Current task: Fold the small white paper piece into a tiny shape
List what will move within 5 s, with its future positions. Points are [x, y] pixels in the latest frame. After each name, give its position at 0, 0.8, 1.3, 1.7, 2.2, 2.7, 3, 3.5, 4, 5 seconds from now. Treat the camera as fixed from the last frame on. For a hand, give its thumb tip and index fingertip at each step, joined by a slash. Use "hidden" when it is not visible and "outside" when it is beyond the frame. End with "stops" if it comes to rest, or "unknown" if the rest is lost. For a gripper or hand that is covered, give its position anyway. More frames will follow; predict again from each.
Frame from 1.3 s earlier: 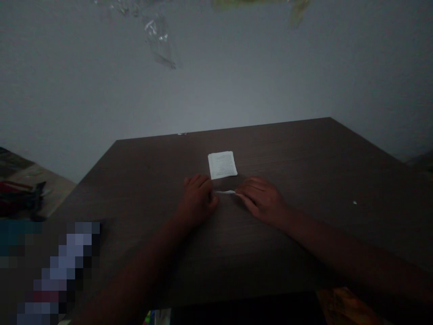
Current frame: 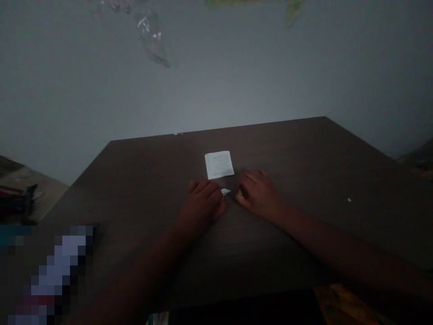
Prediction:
small folded white paper: [224, 191] [227, 199] [228, 197] [228, 196] [227, 206] [227, 204] [228, 202] [229, 204] [227, 203] [226, 202]
left hand: [221, 195]/[221, 201] [215, 200]/[219, 200] [221, 204]/[226, 203] [215, 200]/[225, 203] [215, 198]/[223, 199] [219, 201]/[219, 210] [223, 207]/[228, 202] [223, 208]/[230, 205] [219, 208]/[224, 209] [215, 207]/[219, 210]
right hand: [239, 188]/[238, 190] [236, 197]/[234, 201] [235, 200]/[235, 203] [234, 199]/[233, 203] [235, 204]/[232, 209] [232, 203]/[234, 210] [234, 201]/[235, 207] [231, 210]/[225, 205] [231, 206]/[228, 209] [233, 206]/[230, 209]

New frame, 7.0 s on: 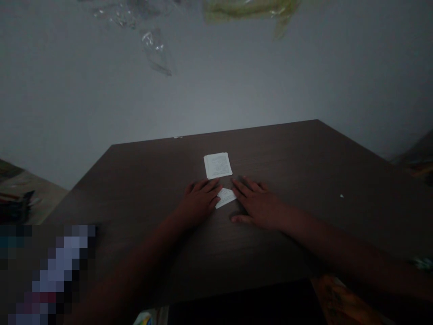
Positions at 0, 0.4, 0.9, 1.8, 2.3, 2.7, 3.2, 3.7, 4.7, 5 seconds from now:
left hand: [216, 198]/[223, 187] [215, 197]/[224, 188] [213, 201]/[216, 203] [218, 208]/[223, 203] [217, 212]/[224, 205] [215, 206]/[221, 207] [217, 207]/[223, 207] [220, 204]/[221, 204] [216, 199]/[217, 200] [215, 199]/[217, 199]
right hand: [228, 221]/[228, 192] [229, 208]/[229, 194] [228, 214]/[222, 207] [228, 207]/[222, 206] [231, 209]/[222, 207] [229, 206]/[222, 206] [228, 206]/[227, 207] [227, 200]/[230, 203] [227, 211]/[220, 201] [225, 214]/[217, 201]

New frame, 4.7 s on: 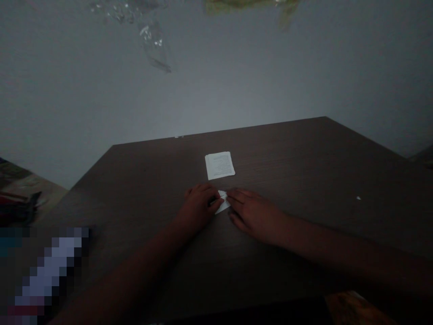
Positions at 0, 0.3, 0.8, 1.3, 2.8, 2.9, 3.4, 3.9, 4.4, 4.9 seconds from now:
small folded white paper: [223, 201] [224, 201] [223, 201] [221, 201] [233, 205] [233, 205] [234, 206] [234, 205] [236, 208] [236, 208]
left hand: [218, 200]/[220, 201] [217, 200]/[219, 201] [214, 202]/[220, 199] [211, 207]/[222, 199] [223, 213]/[229, 207] [224, 214]/[231, 207] [225, 215]/[231, 205] [225, 215]/[231, 205] [227, 218]/[233, 197] [230, 217]/[233, 198]
right hand: [229, 213]/[222, 203] [228, 216]/[220, 202] [228, 215]/[221, 202] [230, 218]/[220, 202] [234, 201]/[235, 194] [233, 202]/[234, 193] [233, 201]/[235, 189] [235, 190]/[239, 182] [236, 188]/[235, 185] [237, 196]/[236, 197]

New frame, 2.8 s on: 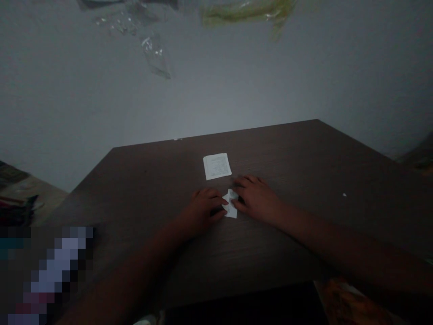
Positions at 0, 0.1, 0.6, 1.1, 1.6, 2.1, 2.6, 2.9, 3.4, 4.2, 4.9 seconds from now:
left hand: [221, 212]/[227, 207] [222, 213]/[229, 207] [222, 214]/[229, 205] [222, 214]/[228, 204] [225, 216]/[230, 197] [227, 216]/[231, 198] stops
right hand: [232, 200]/[232, 194] [231, 201]/[231, 194] [230, 201]/[232, 189] [232, 190]/[236, 183] [233, 188]/[233, 185] [234, 196]/[234, 197] [235, 203]/[235, 207] [236, 209]/[238, 213] [236, 217]/[241, 222] [237, 212]/[236, 215] [235, 220]/[238, 216]

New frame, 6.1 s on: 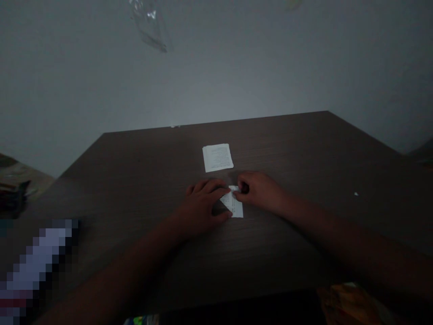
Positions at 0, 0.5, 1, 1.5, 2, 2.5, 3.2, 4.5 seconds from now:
small folded white paper: [233, 202] [233, 202] [234, 202] [234, 200] [234, 201] [233, 202] [234, 202] [228, 191]
left hand: [226, 214]/[230, 193] [225, 213]/[230, 191] [225, 214]/[230, 192] [226, 212]/[230, 192] [225, 213]/[230, 193] [226, 212]/[231, 192] [226, 213]/[230, 192] [221, 205]/[226, 193]
right hand: [235, 195]/[240, 193] [232, 186]/[236, 186] [232, 188]/[236, 186] [231, 213]/[234, 187] [231, 205]/[234, 185] [232, 188]/[236, 183] [232, 190]/[234, 188] [229, 200]/[228, 204]

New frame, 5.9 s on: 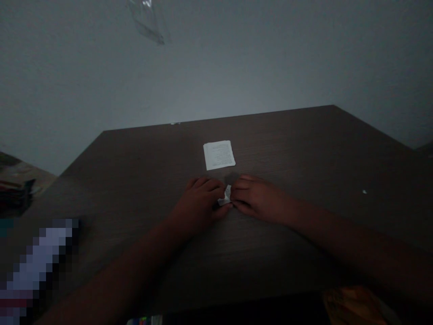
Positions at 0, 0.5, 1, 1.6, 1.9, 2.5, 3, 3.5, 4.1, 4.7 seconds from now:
small folded white paper: [227, 195] [228, 192] [227, 192] [227, 191] [226, 190] stops
left hand: [226, 205]/[225, 202] [218, 197]/[221, 199] [218, 194]/[218, 197] [216, 193]/[215, 198] [216, 194]/[214, 198] [218, 192]/[215, 198] [212, 194]/[219, 200] [215, 195]/[224, 190] stops
right hand: [231, 202]/[232, 206] [234, 197]/[233, 201] [234, 192]/[237, 198] [231, 189]/[239, 191] [232, 188]/[240, 189] [232, 195]/[226, 197] [228, 208]/[214, 194] [228, 210]/[215, 200] [229, 215]/[213, 200] [230, 213]/[218, 203]

